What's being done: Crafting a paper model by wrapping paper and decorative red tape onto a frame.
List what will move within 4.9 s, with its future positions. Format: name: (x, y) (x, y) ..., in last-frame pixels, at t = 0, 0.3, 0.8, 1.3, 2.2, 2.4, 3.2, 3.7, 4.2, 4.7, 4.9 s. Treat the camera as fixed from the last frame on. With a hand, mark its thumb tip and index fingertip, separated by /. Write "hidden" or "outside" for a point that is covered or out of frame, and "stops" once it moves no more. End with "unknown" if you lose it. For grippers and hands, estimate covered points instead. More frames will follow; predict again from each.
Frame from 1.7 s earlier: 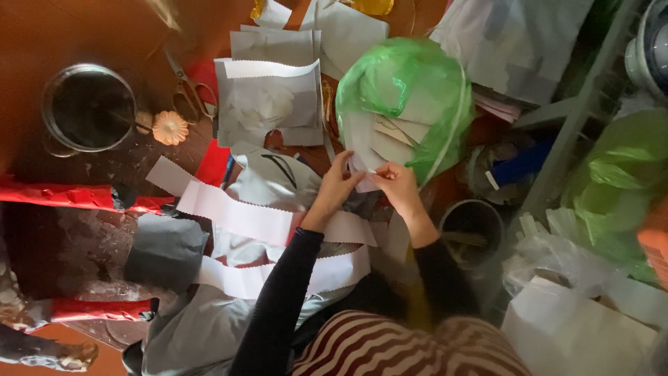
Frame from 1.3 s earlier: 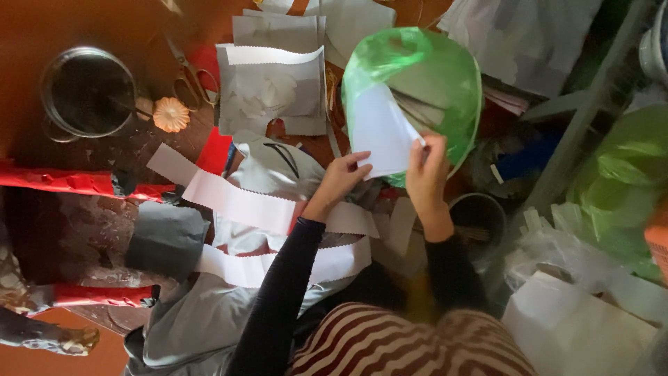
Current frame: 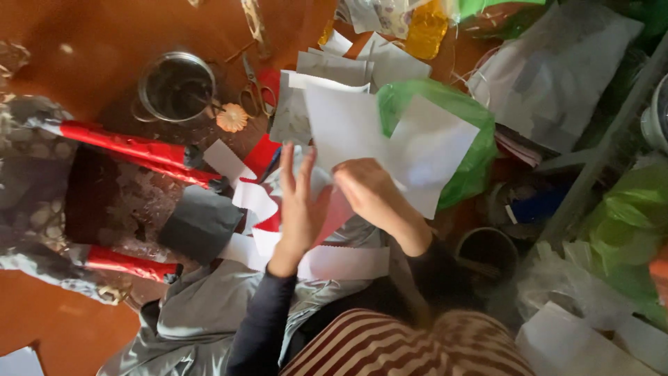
white paper sheet: (342, 131) (294, 175) (275, 272) (289, 306) (153, 286) (160, 278) (152, 282) (165, 287) (149, 282) (104, 257) (113, 268)
left hand: (328, 187)/(313, 154) (270, 201)/(266, 194) (212, 271)/(212, 268) (238, 306)/(241, 303) (103, 285)/(119, 291) (92, 277)/(116, 284) (101, 261)/(117, 265) (101, 264)/(102, 262) (99, 264)/(101, 255) (111, 272)/(104, 270) (121, 266)/(112, 263)
right hand: (343, 183)/(339, 177) (295, 201)/(294, 195) (247, 239)/(232, 233) (161, 301)/(138, 287) (93, 254)/(97, 250) (84, 255)/(100, 245) (74, 255)/(74, 243) (88, 280)/(73, 252) (96, 280)/(88, 252) (111, 262)/(128, 249) (91, 265)/(114, 264)

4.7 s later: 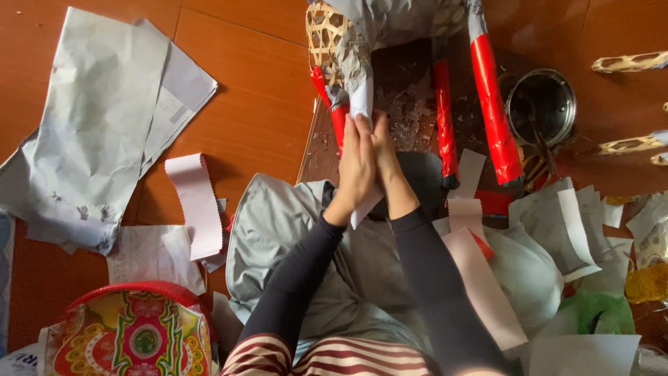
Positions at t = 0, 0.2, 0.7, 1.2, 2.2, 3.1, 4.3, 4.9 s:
white paper sheet: (361, 110) (360, 127) (381, 153) (384, 166) (371, 135) (375, 148) (376, 132) (373, 130)
left hand: (363, 134)/(346, 114) (367, 136)/(348, 113) (380, 140)/(381, 132) (380, 142)/(379, 133) (366, 154)/(380, 142) (372, 150)/(386, 155) (361, 148)/(386, 153) (361, 146)/(377, 142)
right hand: (360, 120)/(359, 118) (384, 124)/(357, 123) (418, 188)/(420, 176) (389, 192)/(390, 181) (376, 171)/(379, 144) (389, 203)/(384, 191) (377, 159)/(385, 167) (375, 154)/(378, 158)

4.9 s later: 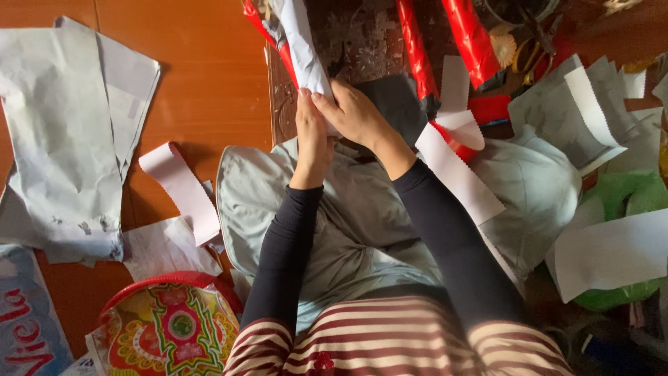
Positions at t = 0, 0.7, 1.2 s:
black paper sheet: (390, 104) (371, 110) (362, 123)
right hand: (318, 94)/(328, 97) (397, 86)/(396, 80) (384, 119)/(375, 106)

